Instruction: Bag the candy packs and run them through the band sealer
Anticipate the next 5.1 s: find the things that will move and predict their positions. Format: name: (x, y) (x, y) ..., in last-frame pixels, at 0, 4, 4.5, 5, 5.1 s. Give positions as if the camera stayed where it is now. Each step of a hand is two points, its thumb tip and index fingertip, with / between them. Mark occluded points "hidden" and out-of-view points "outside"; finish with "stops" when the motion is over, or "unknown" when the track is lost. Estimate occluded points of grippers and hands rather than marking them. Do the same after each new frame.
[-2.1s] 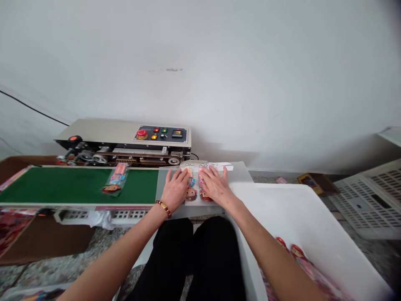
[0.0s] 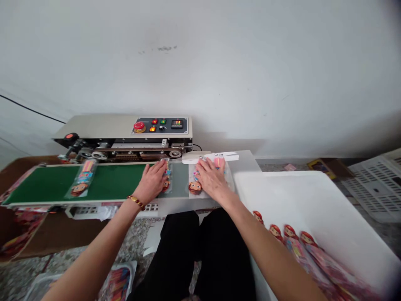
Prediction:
bunch of doll-print candy packs: hidden outside outside (56, 291) (93, 284)
left hand: (163, 175)/(167, 165) outside unknown

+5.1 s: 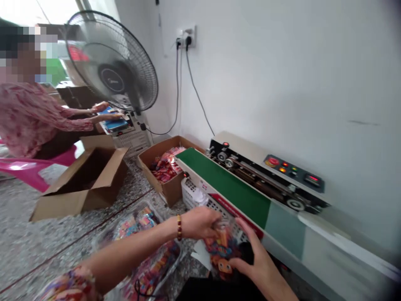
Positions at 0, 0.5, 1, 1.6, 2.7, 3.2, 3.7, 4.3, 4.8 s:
bunch of doll-print candy packs: (221, 248) (340, 261) (332, 254) (320, 248) (335, 258) (334, 257) (334, 257) (339, 263) (358, 270)
doll-print candy pack: hidden hidden hidden hidden (313, 239) (276, 214) (236, 181) (236, 181) hidden
left hand: (214, 235)/(212, 227) (335, 241)/(344, 221) (323, 255)/(328, 241) (308, 237)/(313, 229) (300, 233)/(309, 221) (271, 213)/(280, 206) (303, 235)/(313, 226) (309, 248)/(316, 234) (309, 247)/(318, 240)
right hand: (234, 254)/(238, 222) (334, 248)/(333, 245) (338, 249)/(348, 236) (338, 250)/(319, 230) (326, 240)/(316, 228) (321, 241)/(311, 228) (323, 240)/(312, 229) (334, 235)/(316, 225) (387, 254)/(374, 246)

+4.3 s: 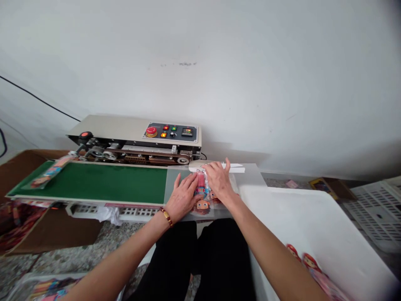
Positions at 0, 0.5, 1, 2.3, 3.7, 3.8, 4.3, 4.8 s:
doll-print candy pack: hidden (198, 191) (192, 187) (192, 184) (77, 174) (77, 174) hidden hidden
doll-print candy pack: hidden hidden hidden hidden (196, 185) (196, 185) (192, 186) (188, 189)
left hand: (199, 191)/(200, 176) (199, 191)/(203, 180) (188, 176)/(184, 175) (185, 173)/(188, 170) (195, 188)/(198, 175) (195, 188)/(198, 175) (191, 189)/(192, 175) (189, 171)/(187, 173)
right hand: (209, 170)/(200, 169) (227, 165)/(223, 163) (222, 168)/(216, 166) (202, 164)/(198, 166) (205, 163)/(201, 162) (205, 161)/(201, 161) (200, 165)/(198, 167) (196, 168)/(196, 171)

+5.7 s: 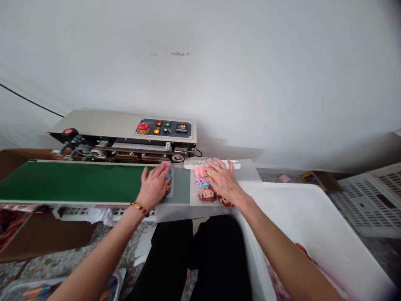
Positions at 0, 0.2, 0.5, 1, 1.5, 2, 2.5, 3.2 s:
bunch of doll-print candy packs: (208, 185) (209, 184) (217, 188) (218, 188) (220, 183) (216, 186) (205, 185) (195, 183)
doll-print candy pack: (167, 180) (142, 179) (142, 179) (142, 179) hidden hidden hidden hidden
doll-print candy pack: hidden hidden (200, 182) (186, 182) (155, 179) (98, 176) (98, 176) hidden
doll-print candy pack: hidden hidden hidden (200, 184) (189, 182) (181, 181) (123, 179) (123, 179)
doll-print candy pack: hidden hidden hidden hidden hidden hidden (197, 186) (160, 179)
left hand: (167, 177)/(171, 167) (179, 182)/(183, 174) (195, 185)/(197, 174) (191, 179)/(195, 171) (171, 176)/(175, 169) (178, 182)/(184, 170) (191, 187)/(195, 175) (165, 179)/(170, 169)
right hand: (209, 173)/(204, 170) (208, 176)/(204, 169) (210, 175)/(206, 170) (204, 178)/(202, 169) (191, 174)/(189, 169) (210, 180)/(205, 174) (198, 171)/(196, 170) (196, 177)/(192, 169)

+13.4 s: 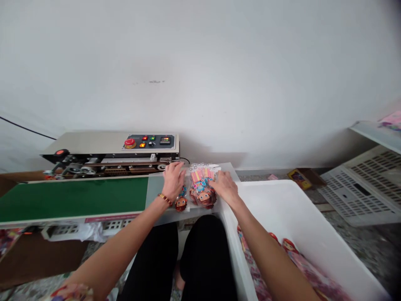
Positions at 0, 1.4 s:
doll-print candy pack: (181, 191) (125, 189)
left hand: (184, 172)/(185, 166) (173, 186)/(178, 179)
right hand: (210, 181)/(216, 175) (182, 180)/(180, 178)

